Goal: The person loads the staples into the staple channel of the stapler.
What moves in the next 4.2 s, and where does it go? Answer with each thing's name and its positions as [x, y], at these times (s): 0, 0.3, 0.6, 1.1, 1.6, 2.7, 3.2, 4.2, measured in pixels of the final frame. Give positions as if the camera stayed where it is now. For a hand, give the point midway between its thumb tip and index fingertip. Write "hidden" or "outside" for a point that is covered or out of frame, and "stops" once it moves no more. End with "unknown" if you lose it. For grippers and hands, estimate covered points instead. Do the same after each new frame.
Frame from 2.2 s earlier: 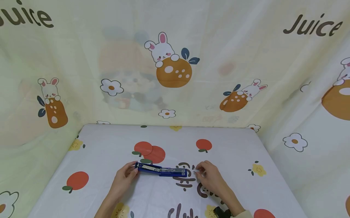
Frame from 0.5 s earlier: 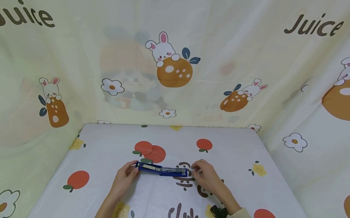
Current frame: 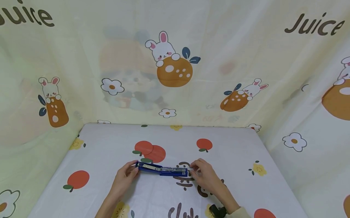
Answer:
silver strip of staples: [189, 169] [188, 169] [186, 169] [184, 169] stops
right hand: [195, 169] [194, 168] [192, 168] [190, 168] stops

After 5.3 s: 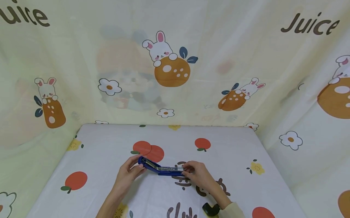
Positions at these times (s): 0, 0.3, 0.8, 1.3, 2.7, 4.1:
left hand: [150, 158] [152, 158] [155, 158] [157, 158] [164, 162] [169, 162]

